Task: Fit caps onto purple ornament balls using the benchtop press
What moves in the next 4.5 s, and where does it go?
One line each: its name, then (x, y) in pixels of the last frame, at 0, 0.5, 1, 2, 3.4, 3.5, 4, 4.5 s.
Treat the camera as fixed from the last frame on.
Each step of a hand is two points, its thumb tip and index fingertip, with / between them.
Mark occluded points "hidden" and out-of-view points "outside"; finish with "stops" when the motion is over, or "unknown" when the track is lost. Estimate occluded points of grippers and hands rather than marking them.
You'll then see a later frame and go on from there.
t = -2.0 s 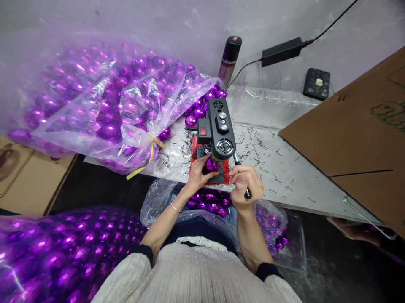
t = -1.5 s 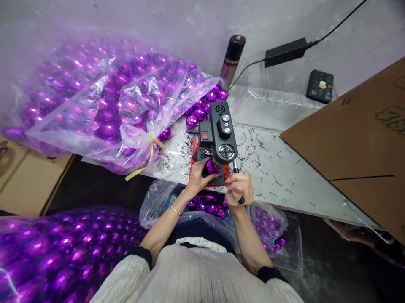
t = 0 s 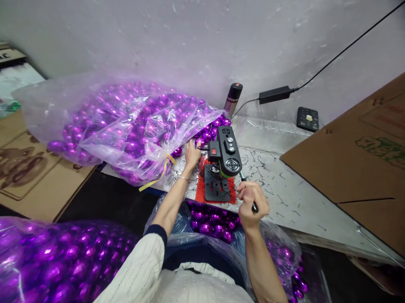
black press lever handle: (252, 203) (254, 203) (258, 200) (246, 208) (252, 206) (252, 206) (253, 205) (260, 199)
shiny purple ornament ball: hidden (199, 156) (209, 179) (218, 183) hidden hidden hidden hidden
shiny purple ornament ball: hidden hidden hidden hidden hidden hidden (200, 153) (211, 178)
left hand: (200, 141)/(195, 140) (199, 151)/(199, 150) (213, 180)/(205, 174) (224, 190)/(216, 176) (206, 144)/(205, 140) (211, 135)/(205, 135) (203, 149)/(201, 149) (204, 178)/(204, 176)
right hand: (246, 189)/(238, 201) (247, 187)/(238, 198) (249, 182)/(241, 195) (241, 198)/(232, 202) (245, 192)/(238, 201) (244, 192)/(238, 201) (246, 191)/(238, 201) (251, 180)/(242, 193)

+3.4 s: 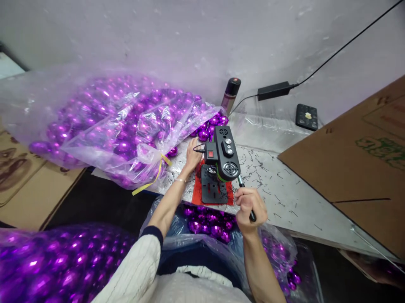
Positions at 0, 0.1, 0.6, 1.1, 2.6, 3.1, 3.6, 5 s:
black press lever handle: (250, 211) (250, 211) (251, 211) (259, 206) (253, 208) (253, 208) (256, 209) (246, 212)
shiny purple ornament ball: hidden hidden (196, 152) (207, 178) hidden (184, 213) (200, 185) (216, 184)
left hand: (203, 143)/(202, 139) (207, 134)/(202, 133) (199, 149)/(198, 149) (201, 179)/(200, 177) (185, 207)/(183, 204) (185, 209)/(186, 208) (202, 185)/(198, 178) (221, 192)/(213, 176)
right hand: (243, 196)/(236, 206) (242, 196)/(235, 206) (244, 195)/(236, 205) (250, 185)/(240, 199) (248, 192)/(237, 203) (247, 193)/(237, 204) (246, 191)/(239, 203) (239, 202)/(231, 206)

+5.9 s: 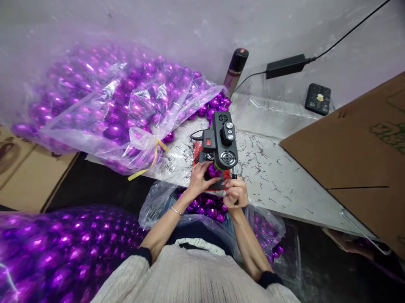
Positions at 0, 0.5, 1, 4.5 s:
black press lever handle: (235, 197) (250, 198) (246, 197) (250, 187)
shiny purple ornament ball: (215, 170) (216, 198) hidden hidden
clear plastic bag partly filled with purple balls: (209, 213) (209, 213) (209, 213) (215, 226)
left hand: (219, 178)/(212, 163) (216, 212)/(213, 189) (170, 136)/(167, 126) (179, 223)/(179, 223)
right hand: (234, 193)/(225, 193) (243, 183)/(234, 192) (240, 185)/(231, 193) unknown

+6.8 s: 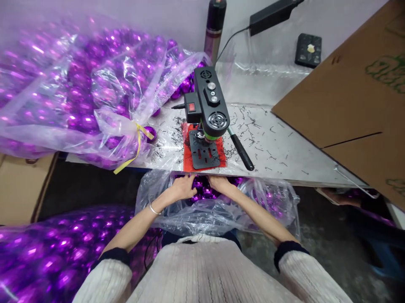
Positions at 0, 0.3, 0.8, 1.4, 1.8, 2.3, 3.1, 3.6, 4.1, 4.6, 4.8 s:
black press lever handle: (242, 152) (242, 152) (242, 152) (242, 152) (242, 152) (242, 152) (234, 169) (233, 168) (251, 159) (244, 164) (244, 164)
shiny purple ornament ball: hidden (184, 179) (199, 168) (195, 151) (199, 150) (206, 152) (207, 151) (207, 151) (202, 161) hidden hidden
left hand: (194, 190)/(194, 176) (181, 162)/(191, 170) (196, 169)/(194, 159) (197, 152)/(191, 145) (203, 155)/(194, 145) (210, 158)/(203, 143) (213, 159)/(204, 143) (212, 159)/(203, 143) (210, 173)/(201, 153) (160, 138)/(163, 128) (149, 138)/(151, 126)
right hand: (200, 179)/(197, 173) (206, 195)/(199, 180) (196, 177)/(203, 157) unknown

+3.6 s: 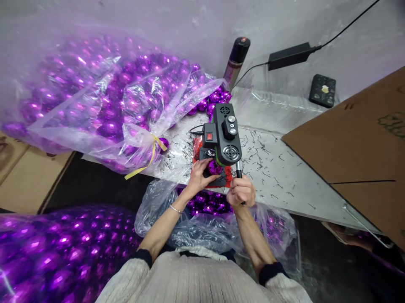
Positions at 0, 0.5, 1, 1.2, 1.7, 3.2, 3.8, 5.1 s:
black press lever handle: (242, 194) (263, 193) (255, 196) (254, 195) (253, 196) (250, 198) (243, 196) (252, 196)
shiny purple ornament ball: (215, 167) (209, 177) hidden hidden hidden hidden hidden hidden
shiny purple ornament ball: (163, 145) (163, 145) (158, 142) (156, 140) (179, 144) (214, 167) (215, 166) hidden
left hand: (219, 176)/(212, 160) (215, 191)/(209, 170) (172, 149)/(176, 140) (162, 147)/(165, 136) (184, 148)/(179, 136) (217, 174)/(210, 159) (217, 175)/(210, 160) (197, 191)/(194, 171)
right hand: (238, 195)/(228, 193) (255, 176)/(241, 186) (249, 179)/(238, 191) (248, 179)/(237, 191) (245, 183)/(236, 193) (242, 184)/(233, 192) (237, 190)/(230, 191) (246, 180)/(237, 192)

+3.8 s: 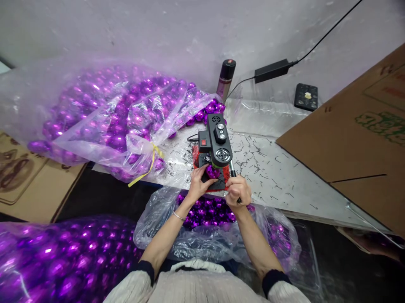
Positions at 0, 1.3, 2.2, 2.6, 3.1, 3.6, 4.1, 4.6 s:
shiny purple ornament ball: hidden hidden (185, 171) (194, 173) (207, 171) (211, 173) stops
left hand: (217, 179)/(209, 165) (197, 195)/(194, 176) (184, 171)/(185, 165) (193, 171)/(195, 169) (212, 178)/(205, 164) (216, 179)/(211, 166) stops
right hand: (232, 190)/(227, 192) (238, 179)/(232, 191) (237, 180)/(231, 192) (236, 181)/(229, 191) (236, 182)/(229, 191) (236, 183)/(228, 190) (235, 184)/(229, 192) (234, 191)/(227, 193)

